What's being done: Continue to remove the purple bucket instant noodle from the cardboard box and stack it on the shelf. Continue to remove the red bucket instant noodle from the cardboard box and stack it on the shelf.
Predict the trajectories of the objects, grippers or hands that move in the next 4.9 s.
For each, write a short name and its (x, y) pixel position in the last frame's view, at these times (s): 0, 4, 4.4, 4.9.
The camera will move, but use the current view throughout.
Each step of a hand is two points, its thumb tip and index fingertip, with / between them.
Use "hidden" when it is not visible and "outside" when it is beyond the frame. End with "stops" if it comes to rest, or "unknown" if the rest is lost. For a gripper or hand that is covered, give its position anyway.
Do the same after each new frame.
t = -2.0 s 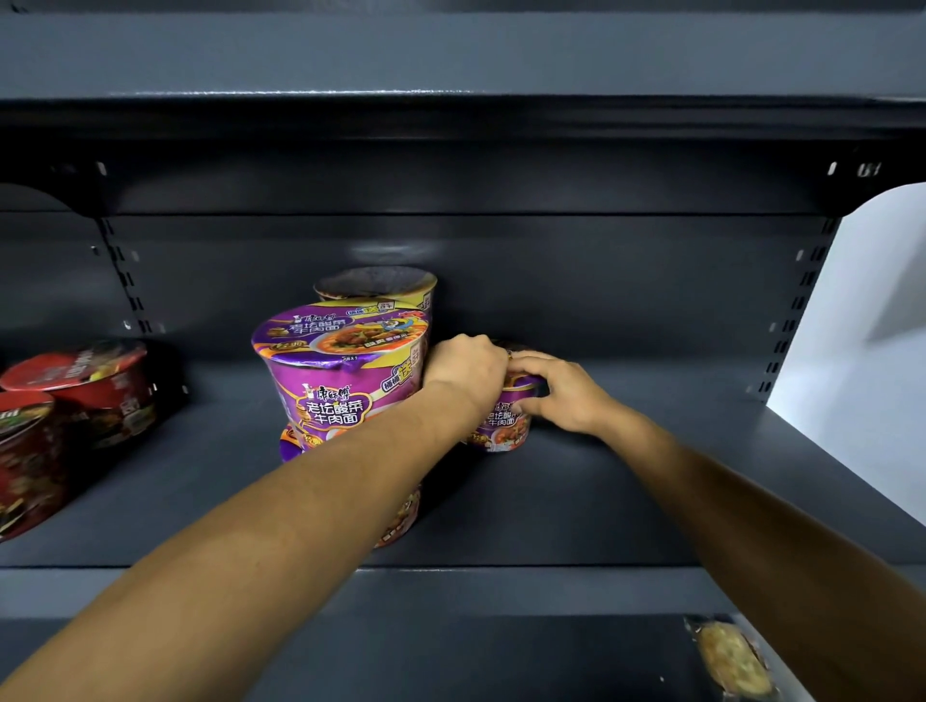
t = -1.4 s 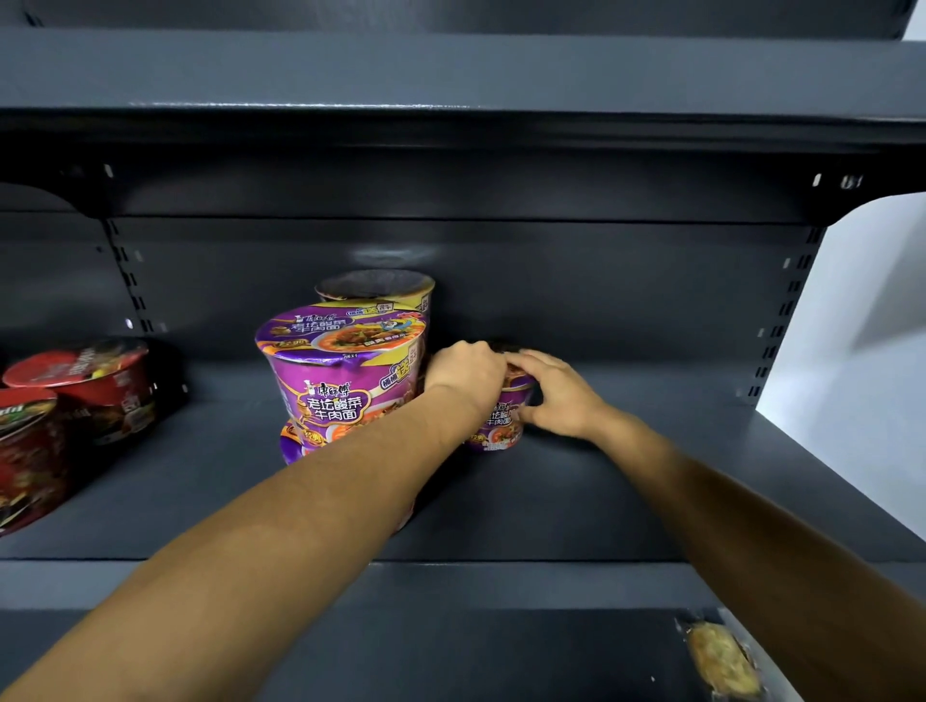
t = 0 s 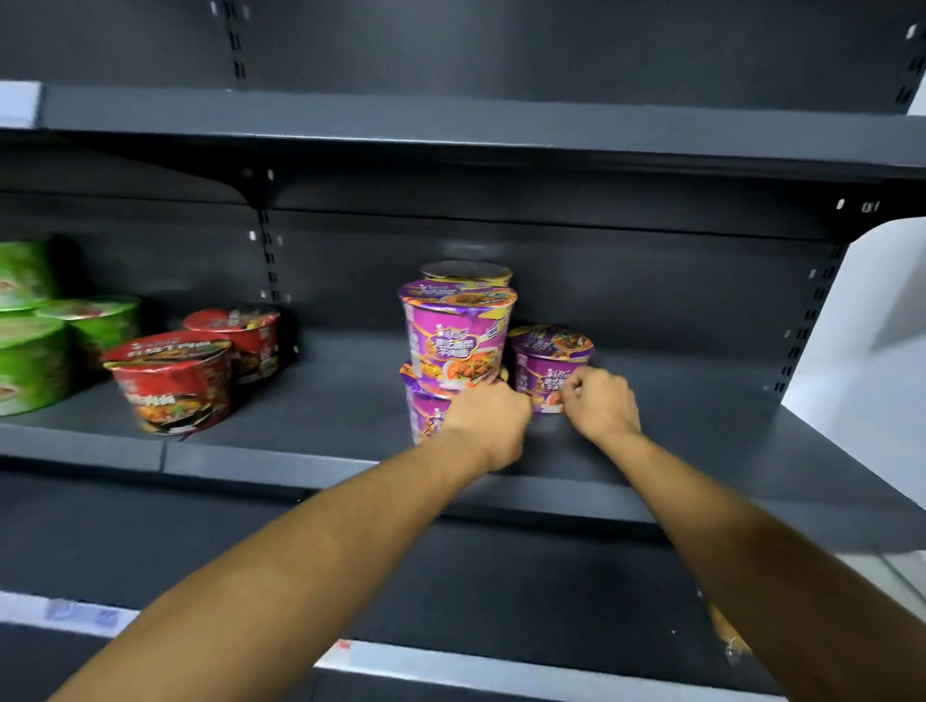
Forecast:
left hand: (509, 418)/(508, 408) outside outside outside
right hand: (569, 385)/(564, 390) outside outside outside

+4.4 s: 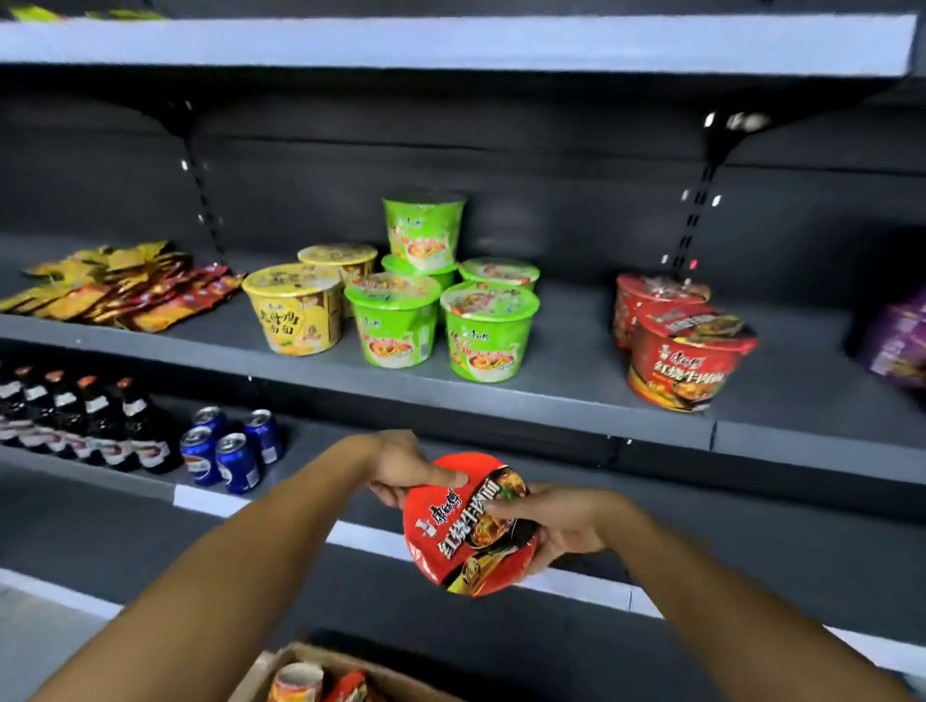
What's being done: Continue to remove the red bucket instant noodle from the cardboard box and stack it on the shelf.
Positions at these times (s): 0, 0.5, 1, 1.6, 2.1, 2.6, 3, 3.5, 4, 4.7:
red instant noodle bucket: (470, 525) (582, 338) (659, 253) (678, 259) (678, 255) (681, 250) stops
left hand: (471, 475)/(428, 502) (570, 300)/(568, 291) (657, 268)/(641, 206) (669, 245)/(663, 220) (679, 236)/(664, 216) (697, 242)/(652, 222) (686, 249)/(654, 211) (685, 247)/(654, 212) (686, 250)/(649, 236) (657, 271)/(611, 239)
right hand: (483, 507)/(479, 506) (625, 292)/(616, 353) (692, 203)/(681, 242) (694, 218)/(684, 231) (693, 259)/(693, 223) (698, 255)/(708, 210) (694, 256)/(710, 213) (686, 256)/(716, 210) (693, 255)/(707, 217) (693, 267)/(703, 248)

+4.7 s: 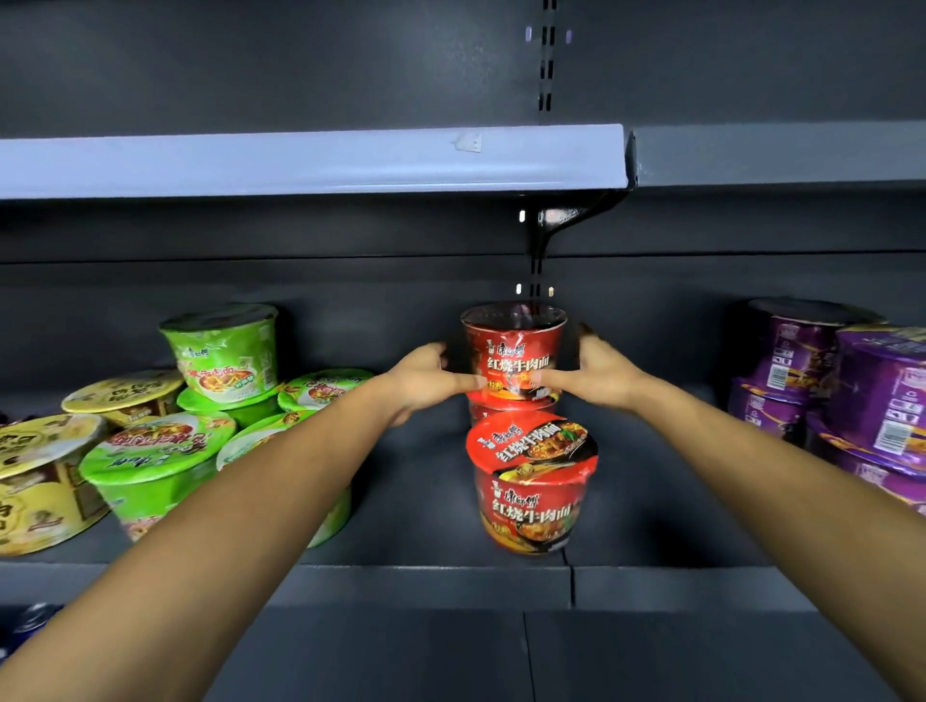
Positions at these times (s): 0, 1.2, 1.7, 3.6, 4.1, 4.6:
red instant noodle bucket: (514, 352) hidden hidden hidden (513, 330) (513, 330)
left hand: (485, 383)/(442, 345) outside outside outside unknown
right hand: (517, 379)/(536, 349) outside outside outside outside (421, 496)/(431, 519)

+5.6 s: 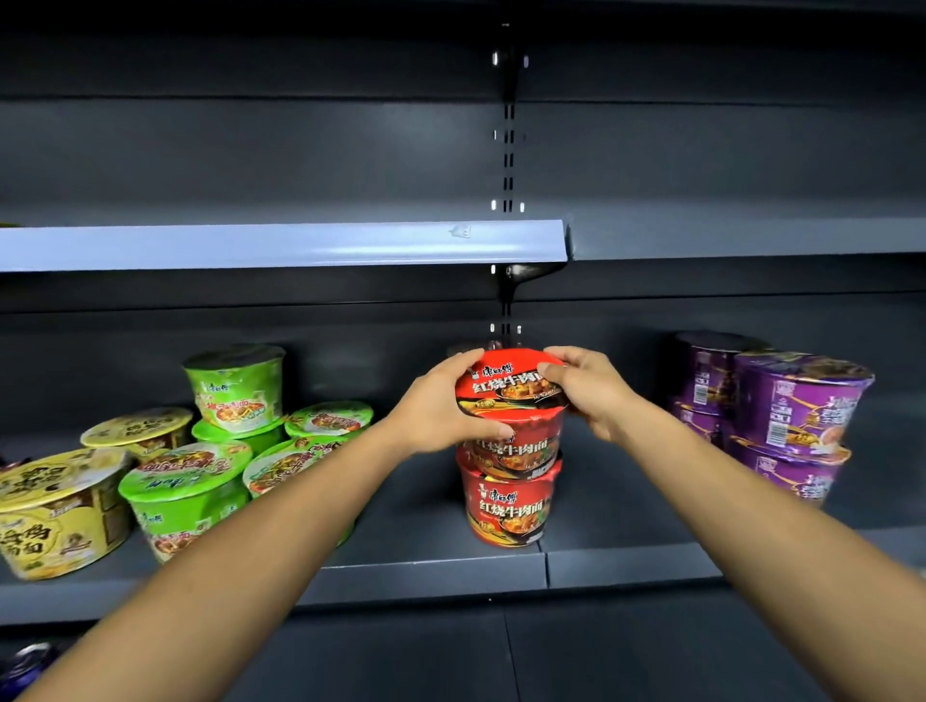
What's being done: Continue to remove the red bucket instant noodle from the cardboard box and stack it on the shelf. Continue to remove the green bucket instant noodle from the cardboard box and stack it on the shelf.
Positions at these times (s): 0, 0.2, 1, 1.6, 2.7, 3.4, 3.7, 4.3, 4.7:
red instant noodle bucket: (511, 412) (513, 422) (504, 420) (506, 419) (505, 417) (471, 434) stops
left hand: (511, 435)/(484, 349) (511, 419)/(480, 347) (492, 410)/(480, 372) (497, 402)/(480, 376) (472, 425)/(438, 363) (286, 598)/(298, 583) outside unknown
right hand: (538, 364)/(536, 354) (547, 369)/(545, 370) (520, 353)/(514, 374) (522, 350)/(515, 375) (542, 336)/(529, 348) (320, 569)/(307, 584) outside outside outside

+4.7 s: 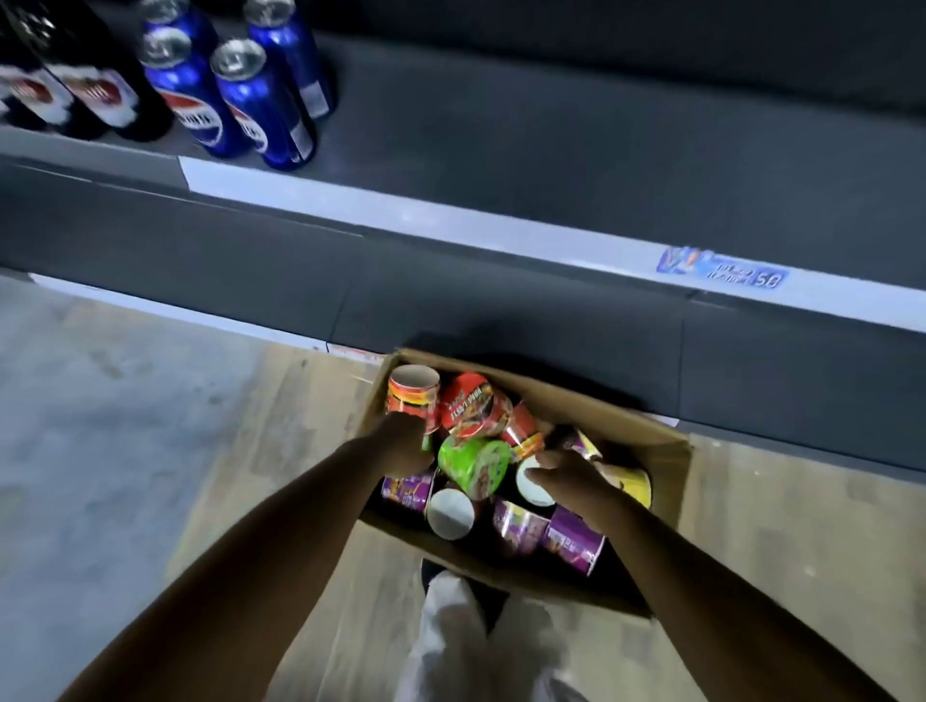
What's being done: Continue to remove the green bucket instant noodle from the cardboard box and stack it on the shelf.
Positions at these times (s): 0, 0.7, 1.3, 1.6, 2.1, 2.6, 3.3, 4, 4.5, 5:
green instant noodle bucket: (475, 463) (477, 465) (493, 482) (518, 487) (617, 427) (909, 157) hidden hidden hidden hidden
left hand: (432, 460)/(430, 425) (451, 467)/(447, 434) (479, 483)/(465, 477) (501, 489)/(488, 482) (574, 438)/(533, 473) outside unknown
right hand: (528, 472)/(531, 471) (461, 475)/(476, 467) (505, 471)/(506, 475) (539, 468)/(537, 473) (662, 405)/(651, 404) outside unknown

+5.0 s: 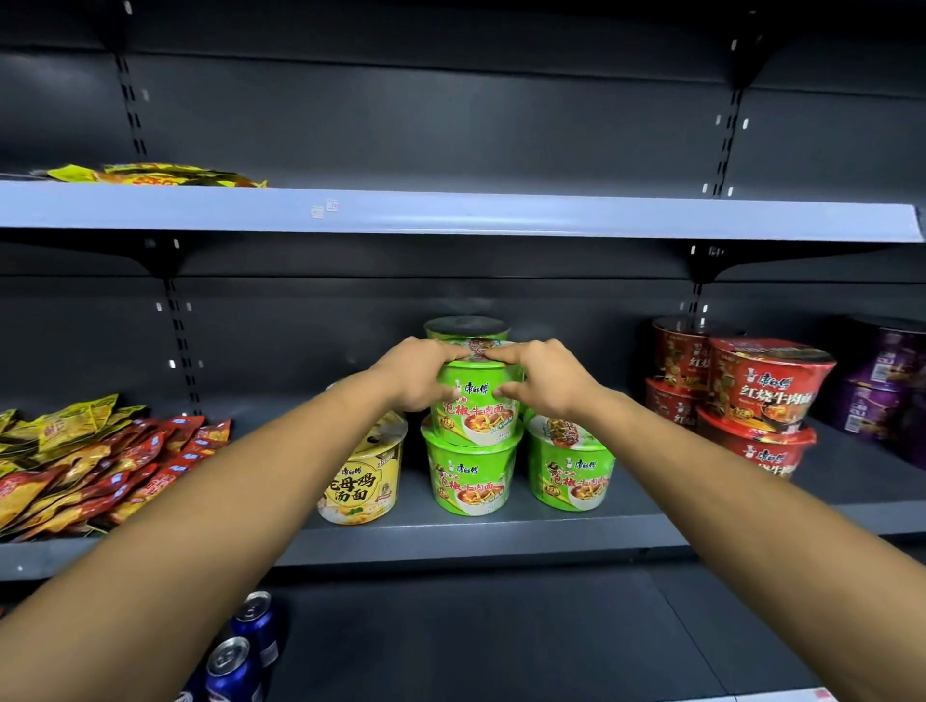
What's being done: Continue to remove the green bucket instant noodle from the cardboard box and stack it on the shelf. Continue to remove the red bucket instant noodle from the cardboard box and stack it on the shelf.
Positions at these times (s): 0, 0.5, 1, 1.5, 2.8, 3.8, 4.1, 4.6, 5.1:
left hand: (460, 391)/(470, 344) (460, 391)/(469, 344) (460, 388)/(466, 346) (462, 386)/(463, 341) (469, 574)/(471, 589) outside outside outside outside
right hand: (491, 390)/(483, 344) (493, 389)/(484, 343) (497, 386)/(483, 344) (512, 384)/(485, 341) (532, 605)/(525, 615) outside outside outside outside

